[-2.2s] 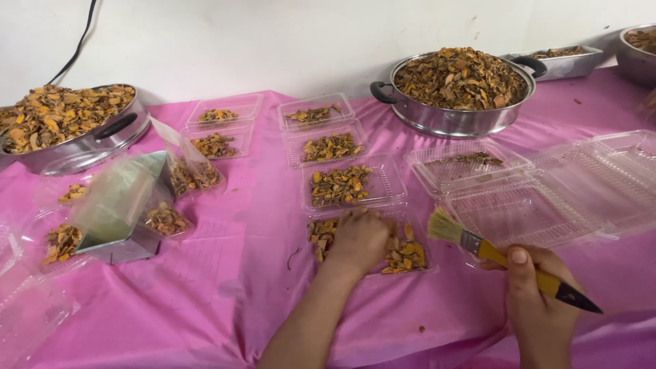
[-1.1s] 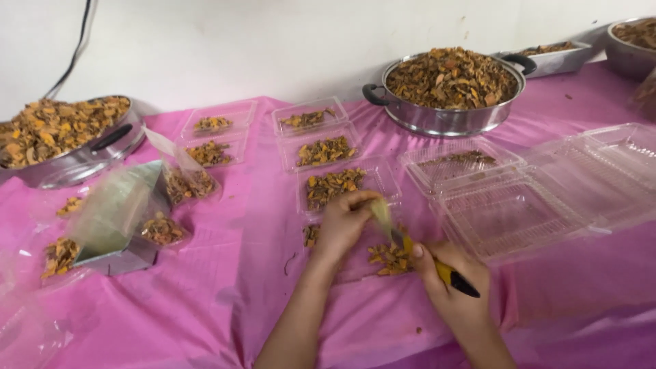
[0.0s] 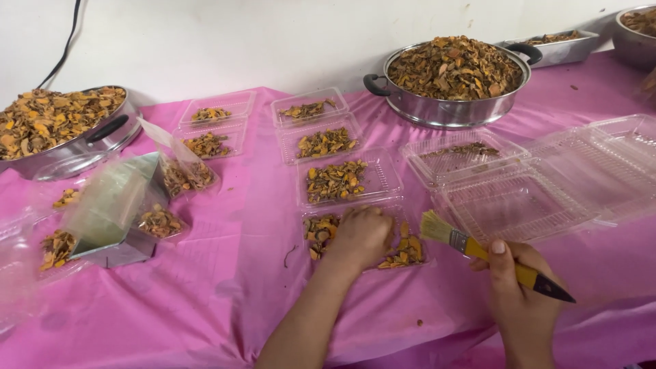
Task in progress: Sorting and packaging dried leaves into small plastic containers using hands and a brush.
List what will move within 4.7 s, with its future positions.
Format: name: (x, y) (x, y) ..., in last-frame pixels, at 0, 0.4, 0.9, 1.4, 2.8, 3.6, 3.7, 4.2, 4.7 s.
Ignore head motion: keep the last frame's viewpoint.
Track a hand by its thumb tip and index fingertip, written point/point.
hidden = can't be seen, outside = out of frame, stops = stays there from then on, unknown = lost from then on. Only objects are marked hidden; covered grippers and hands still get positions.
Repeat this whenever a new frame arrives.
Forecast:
yellow-handled paintbrush: (490, 255) (496, 255) (494, 258) (438, 256) (479, 256) (460, 248) (433, 251) (456, 246) (514, 255)
orange dried leaf piece: hidden hidden hidden hidden hidden (395, 210) (388, 203) (325, 200) hidden
left hand: (382, 240)/(383, 240) (382, 228)/(388, 230) (400, 251)/(375, 256) (389, 208)/(393, 203) (357, 222)/(357, 205) (391, 211)/(399, 207) (383, 202)/(392, 197) (316, 207)/(326, 216) (425, 266)/(403, 248)
right hand: (497, 242)/(480, 259) (503, 241)/(486, 255) (499, 241)/(483, 260) (445, 250)/(441, 260) (483, 247)/(470, 252) (459, 247)/(452, 251) (442, 248)/(438, 254) (458, 241)/(450, 253) (526, 240)/(515, 247)

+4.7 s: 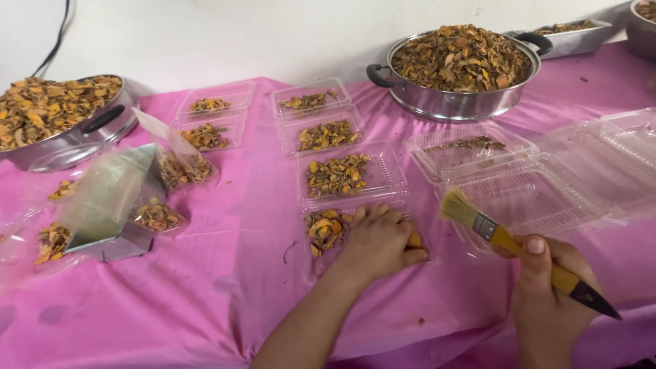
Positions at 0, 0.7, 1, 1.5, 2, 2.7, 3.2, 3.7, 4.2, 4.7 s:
yellow-handled paintbrush: (521, 252) (468, 244) (466, 241) (489, 244) (477, 249) (473, 253) (456, 257) (449, 236) (478, 260) (481, 261)
small dried leaf piece: hidden hidden hidden hidden hidden (396, 223) (389, 195) (382, 191) hidden hidden
left hand: (428, 262)/(406, 243) (393, 205)/(399, 183) (391, 203)/(401, 189) (388, 199)/(402, 195) (314, 211)/(318, 223) (390, 232)/(383, 239) (389, 201)/(386, 207) (379, 196)/(389, 194) (315, 208)/(327, 209) (393, 238)/(399, 238)
right hand: (535, 237)/(522, 244) (474, 242)/(464, 241) (468, 239)/(458, 242) (501, 244)/(488, 244) (490, 243)/(478, 245) (487, 246)/(472, 248) (462, 245)/(453, 247) (450, 244)/(444, 240) (490, 250)/(480, 253) (499, 253)/(483, 256)

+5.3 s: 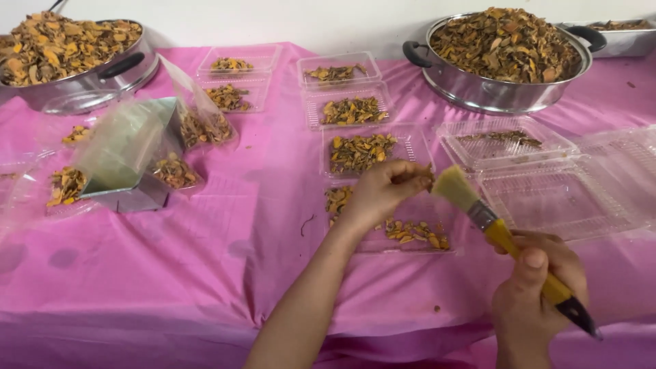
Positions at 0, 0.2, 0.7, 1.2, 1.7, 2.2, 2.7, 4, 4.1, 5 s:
yellow-handled paintbrush: (510, 245) (491, 253) (506, 258) (520, 257) (517, 257) (518, 258) (515, 257) (492, 261) (493, 261) (497, 264)
brown dried leaf piece: (428, 178) (412, 176) hidden hidden hidden hidden hidden hidden hidden hidden
left hand: (428, 184)/(432, 181) (408, 178)/(412, 171) (351, 179)/(348, 186) (407, 228)/(406, 238) (420, 204)/(415, 216) (439, 246)/(433, 225) (422, 227)/(421, 230) (345, 181)/(351, 185) (358, 176)/(364, 177) (429, 249)/(401, 241)
right hand: (525, 255)/(517, 250) (502, 245)/(492, 247) (527, 248)/(509, 253) (545, 256)/(530, 256) (541, 254)/(525, 255) (541, 254)/(525, 256) (540, 251)/(522, 254) (507, 254)/(494, 256) (509, 255)/(491, 256) (514, 261)/(493, 263)

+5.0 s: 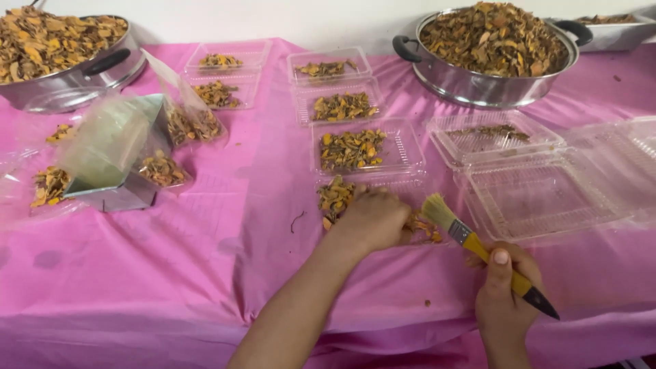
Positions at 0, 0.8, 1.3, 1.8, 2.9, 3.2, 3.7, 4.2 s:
yellow-handled paintbrush: (485, 253) (499, 236) (485, 248) (498, 261) (482, 253) (475, 256) (492, 264) (527, 267)
left hand: (418, 241)/(391, 233) (413, 177)/(415, 176) (328, 175)/(324, 195) (395, 235)/(376, 218) (421, 184)/(426, 179) (409, 178)/(417, 170) (344, 179)/(346, 188) (421, 228)/(411, 208)
right hand: (501, 250)/(481, 252) (511, 226)/(493, 234) (501, 241)/(489, 244) (518, 261)/(501, 257) (496, 241)/(483, 251) (484, 246)/(474, 258) (506, 256)/(496, 267) (547, 265)/(529, 267)

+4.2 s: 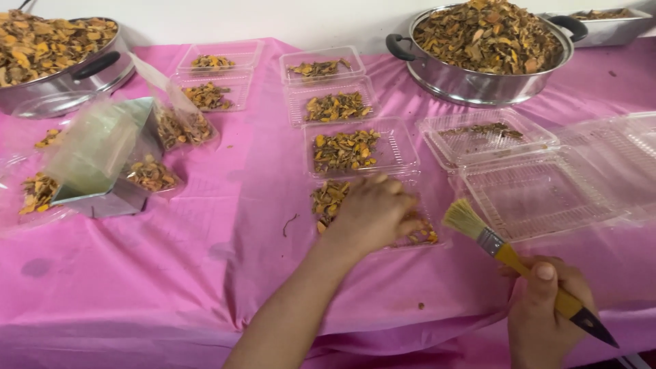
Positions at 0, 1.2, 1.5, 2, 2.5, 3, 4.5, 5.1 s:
yellow-handled paintbrush: (523, 265) (485, 255) (497, 261) (495, 264) (493, 265) (504, 257) (487, 266) (455, 259)
left hand: (417, 227)/(406, 207) (346, 174)/(350, 175) (393, 210)/(391, 192) (428, 233)/(413, 225) (408, 233)/(401, 233) (425, 200)/(422, 204) (384, 220)/(387, 231) (377, 181)/(380, 185)
right hand: (542, 263)/(525, 266) (499, 252)/(487, 251) (513, 257)/(499, 255) (508, 261)/(495, 261) (506, 264)/(494, 264) (526, 264)/(509, 257) (506, 266)/(491, 262) (459, 256)/(451, 260)

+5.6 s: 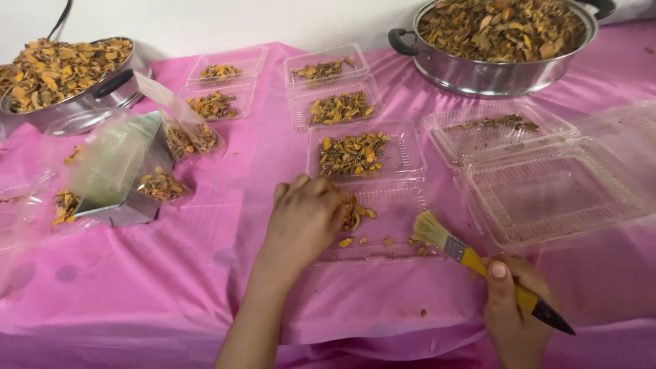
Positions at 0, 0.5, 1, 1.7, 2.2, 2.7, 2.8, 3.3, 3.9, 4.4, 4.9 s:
yellow-handled paintbrush: (487, 270) (469, 268) (484, 268) (523, 277) (519, 246) (484, 265) (485, 264) (487, 265) (512, 258) (455, 253) (488, 255)
left hand: (341, 211)/(340, 213) (363, 226)/(363, 228) (362, 200)/(360, 199) (385, 248)/(375, 252) (421, 235)/(405, 235) (406, 250)/(381, 247) (405, 245)/(393, 248) (430, 250)/(422, 226) (411, 200)/(415, 196) (398, 185)/(403, 175) (347, 182)/(347, 186)
right hand: (498, 265)/(487, 267) (475, 273)/(460, 266) (486, 267)/(475, 264) (545, 274)/(524, 272) (520, 254)/(510, 241) (483, 268)/(476, 260) (484, 267)/(476, 258) (486, 267)/(477, 260) (516, 264)/(503, 251) (466, 250)/(448, 259) (496, 251)/(482, 245)

